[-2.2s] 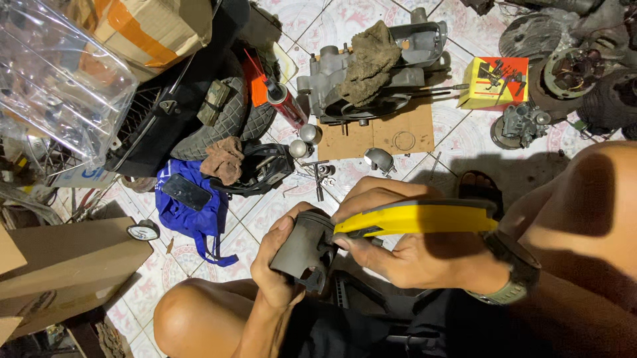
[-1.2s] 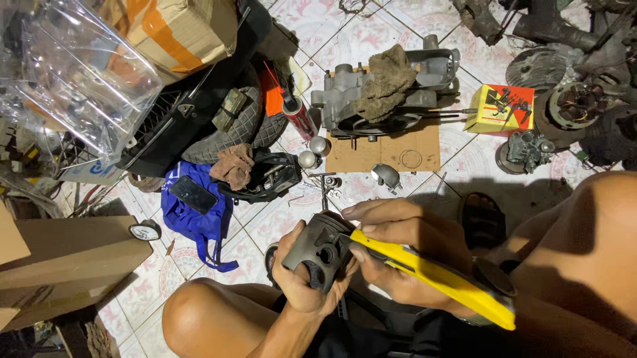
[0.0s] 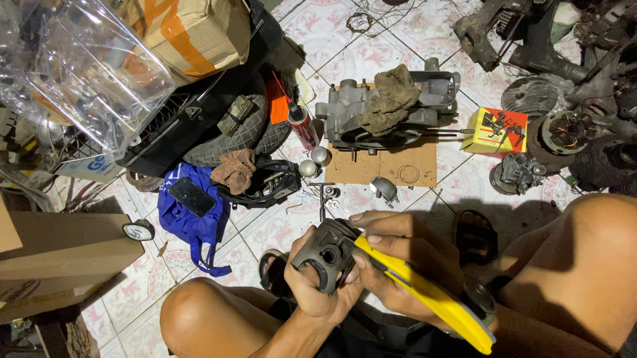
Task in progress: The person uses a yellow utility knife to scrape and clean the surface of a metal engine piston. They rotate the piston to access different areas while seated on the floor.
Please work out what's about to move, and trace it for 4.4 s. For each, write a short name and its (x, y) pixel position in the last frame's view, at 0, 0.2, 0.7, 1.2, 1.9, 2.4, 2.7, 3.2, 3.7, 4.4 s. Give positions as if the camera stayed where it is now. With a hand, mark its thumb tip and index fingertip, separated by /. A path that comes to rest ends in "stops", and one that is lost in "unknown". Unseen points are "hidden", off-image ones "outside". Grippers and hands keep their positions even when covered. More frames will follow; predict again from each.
grey metal engine piston: (325, 254) (327, 254) (332, 261) (333, 263) (338, 269) (338, 272) (335, 256) (345, 243) (341, 243) (339, 244)
yellow utility knife: (428, 290) (429, 286) (442, 266) (434, 262) (431, 253) (428, 249) (459, 247) (451, 255) (437, 258) (436, 254)
left hand: (307, 237)/(349, 258) (308, 234)/(346, 252) (319, 235)/(351, 264) (324, 237)/(359, 255) (330, 237)/(359, 266) (333, 240)/(373, 266) (313, 234)/(348, 229) (321, 228)/(351, 219) (324, 231)/(346, 219) (322, 234)/(344, 222)
right hand: (361, 264)/(375, 251) (363, 263)/(375, 249) (371, 260)/(377, 245) (367, 265)/(373, 245) (366, 265)/(367, 243) (365, 269)/(363, 243) (383, 255)/(389, 236) (373, 260)/(375, 241) (359, 263)/(362, 252) (358, 264)/(361, 245)

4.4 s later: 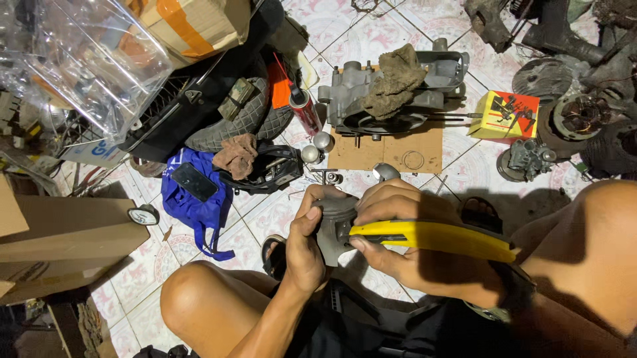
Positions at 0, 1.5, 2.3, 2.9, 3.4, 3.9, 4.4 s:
yellow utility knife: (433, 237) (434, 231) (479, 200) (471, 209) (454, 213) (449, 205) (444, 211)
left hand: (317, 217)/(340, 205) (317, 219)/(336, 204) (318, 229)/(337, 206) (315, 231)/(342, 205) (315, 212)/(348, 200) (314, 209)/(351, 202) (316, 209)/(353, 207)
right hand: (352, 247)/(356, 228) (356, 241)/(359, 228) (393, 200)/(401, 189) (386, 213)/(396, 197) (374, 223)/(377, 208) (373, 222)/(372, 206) (370, 226)/(367, 212)

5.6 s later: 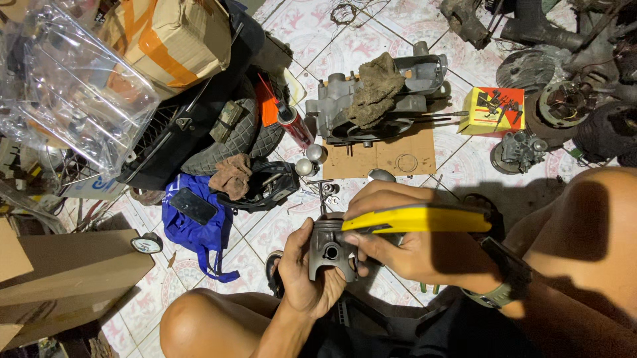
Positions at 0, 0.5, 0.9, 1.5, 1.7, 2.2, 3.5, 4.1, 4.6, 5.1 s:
right hand: (348, 241)/(349, 232) (354, 252)/(349, 234) (355, 261)/(352, 244) (351, 255)/(352, 239) (351, 249)/(350, 235) (350, 257)/(348, 239) (349, 250)/(346, 234) (349, 251)/(344, 231) (349, 256)/(346, 233) (351, 237)/(349, 223)

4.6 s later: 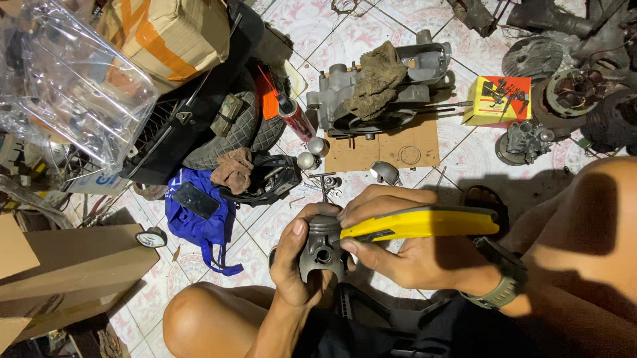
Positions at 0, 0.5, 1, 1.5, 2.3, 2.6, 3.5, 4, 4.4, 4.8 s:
grey metal engine piston: (322, 249) (330, 242) (330, 242) (328, 244) (331, 243) (332, 241) (337, 239) (338, 239) (338, 242) (340, 249)
yellow utility knife: (419, 223) (418, 213) (413, 207) (420, 207) (419, 202) (417, 201) (410, 193) (408, 194) (410, 182) (403, 167)
left hand: (301, 228)/(337, 216) (308, 221)/(336, 219) (309, 219)/(339, 219) (304, 220)/(334, 220) (308, 220)/(338, 220) (310, 219)/(347, 221) (317, 218)/(354, 222) (316, 217)/(353, 221) (316, 224)/(347, 222) (325, 235)/(347, 227)
right hand: (346, 249)/(343, 227) (348, 231)/(346, 216) (345, 235)/(348, 224) (350, 237)/(346, 220) (349, 228)/(347, 212) (351, 225)/(350, 216) (348, 219)/(351, 212) (347, 218)/(351, 207) (350, 219)/(350, 198) (355, 220)/(352, 205)

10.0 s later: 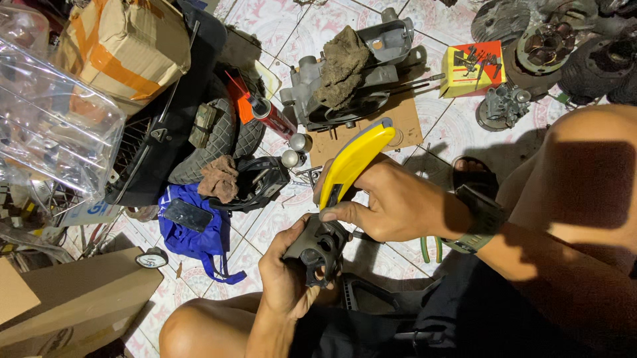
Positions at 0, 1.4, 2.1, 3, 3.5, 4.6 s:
yellow utility knife: (352, 159) (344, 157) (349, 160) (350, 162) (349, 165) (359, 193)
right hand: (326, 219)/(318, 203) (324, 220)/(328, 206) (326, 223)/(321, 205) (330, 228)/(330, 213) (328, 229)/(331, 216) (320, 235)/(319, 220)

